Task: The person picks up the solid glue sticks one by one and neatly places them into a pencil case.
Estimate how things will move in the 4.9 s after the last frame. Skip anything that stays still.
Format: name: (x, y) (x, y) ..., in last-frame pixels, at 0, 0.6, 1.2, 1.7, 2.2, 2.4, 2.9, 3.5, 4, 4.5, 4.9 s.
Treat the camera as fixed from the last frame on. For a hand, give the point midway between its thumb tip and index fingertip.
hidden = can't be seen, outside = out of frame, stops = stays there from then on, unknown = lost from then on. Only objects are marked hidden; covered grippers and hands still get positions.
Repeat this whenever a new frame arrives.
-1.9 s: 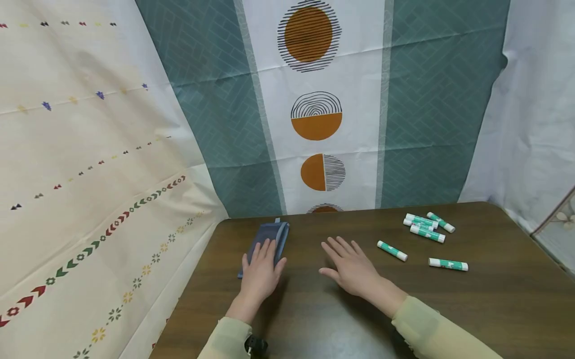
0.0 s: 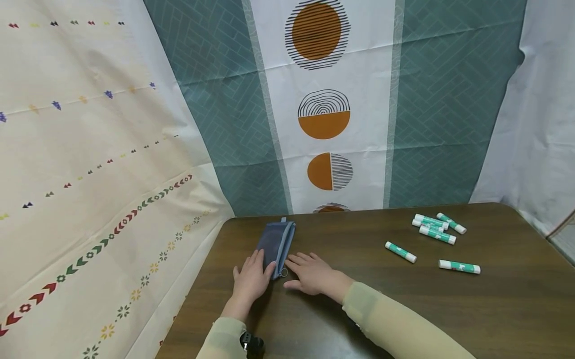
blue mesh pencil case: (274, 248) (274, 249) (277, 249) (285, 250) (295, 248) (301, 248) (313, 249) (323, 248) stops
left hand: (266, 258) (265, 259) (268, 260) (275, 260) (286, 261) (291, 261) (305, 262) (316, 261) (322, 258) (322, 261) (323, 264)

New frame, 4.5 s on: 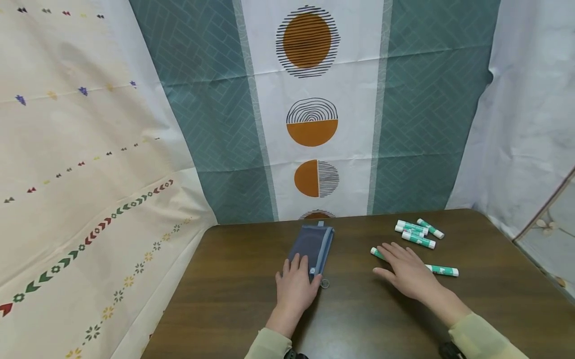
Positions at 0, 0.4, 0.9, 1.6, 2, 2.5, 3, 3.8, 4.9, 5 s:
green and white glue stick: (385, 257) (385, 257) (385, 257) (385, 257) (385, 257) (385, 257) (385, 257) (378, 250) (338, 253) (336, 253)
right hand: (374, 260) (382, 262) (384, 264) (388, 265) (390, 264) (391, 265) (394, 266) (387, 260) (347, 262) (344, 262)

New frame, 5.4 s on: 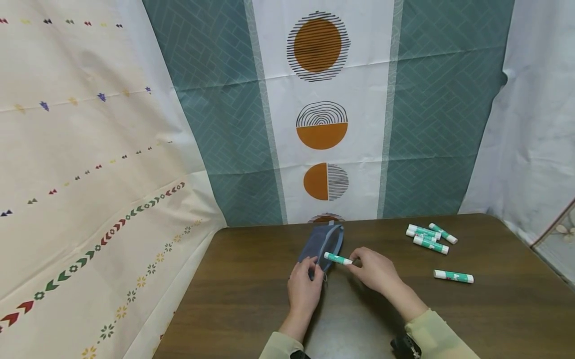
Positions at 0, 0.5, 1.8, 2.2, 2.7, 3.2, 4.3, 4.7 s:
green and white glue stick: (338, 258) (330, 262) (319, 263) hidden hidden hidden hidden hidden
right hand: (347, 266) (339, 267) (324, 266) (321, 267) (323, 269) (321, 269) (323, 269) (334, 266)

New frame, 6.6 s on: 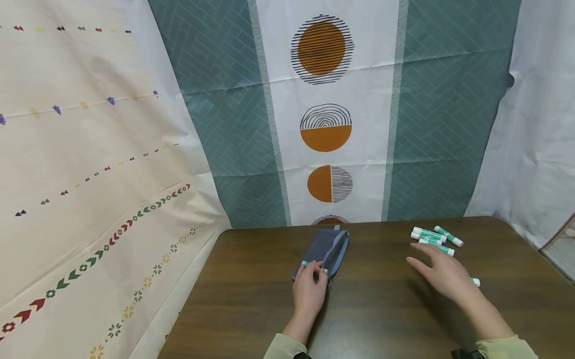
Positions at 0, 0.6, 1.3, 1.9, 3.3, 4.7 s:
green and white glue stick: (474, 282) (474, 282) (474, 282) (474, 282) (464, 281) (461, 277)
right hand: (407, 252) (433, 249) (459, 254) (467, 266) (471, 281) (471, 278)

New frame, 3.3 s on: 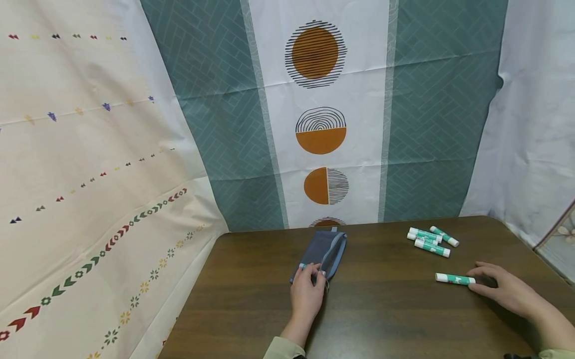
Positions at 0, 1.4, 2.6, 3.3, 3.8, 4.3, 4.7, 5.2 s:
green and white glue stick: (456, 279) (453, 274) (411, 258) (380, 253) (362, 253) (352, 257) (344, 262) (335, 266)
right hand: (467, 279) (467, 277) (428, 262) (395, 259) (376, 258) (363, 261) (355, 265) (344, 269)

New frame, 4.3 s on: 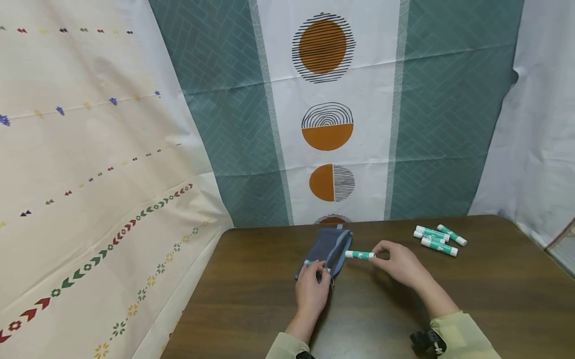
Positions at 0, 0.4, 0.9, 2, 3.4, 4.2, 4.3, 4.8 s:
green and white glue stick: (359, 255) (352, 259) (341, 263) (330, 265) hidden hidden hidden hidden
right hand: (369, 259) (361, 263) (349, 267) (335, 269) (331, 271) (336, 268) (338, 266) (353, 261)

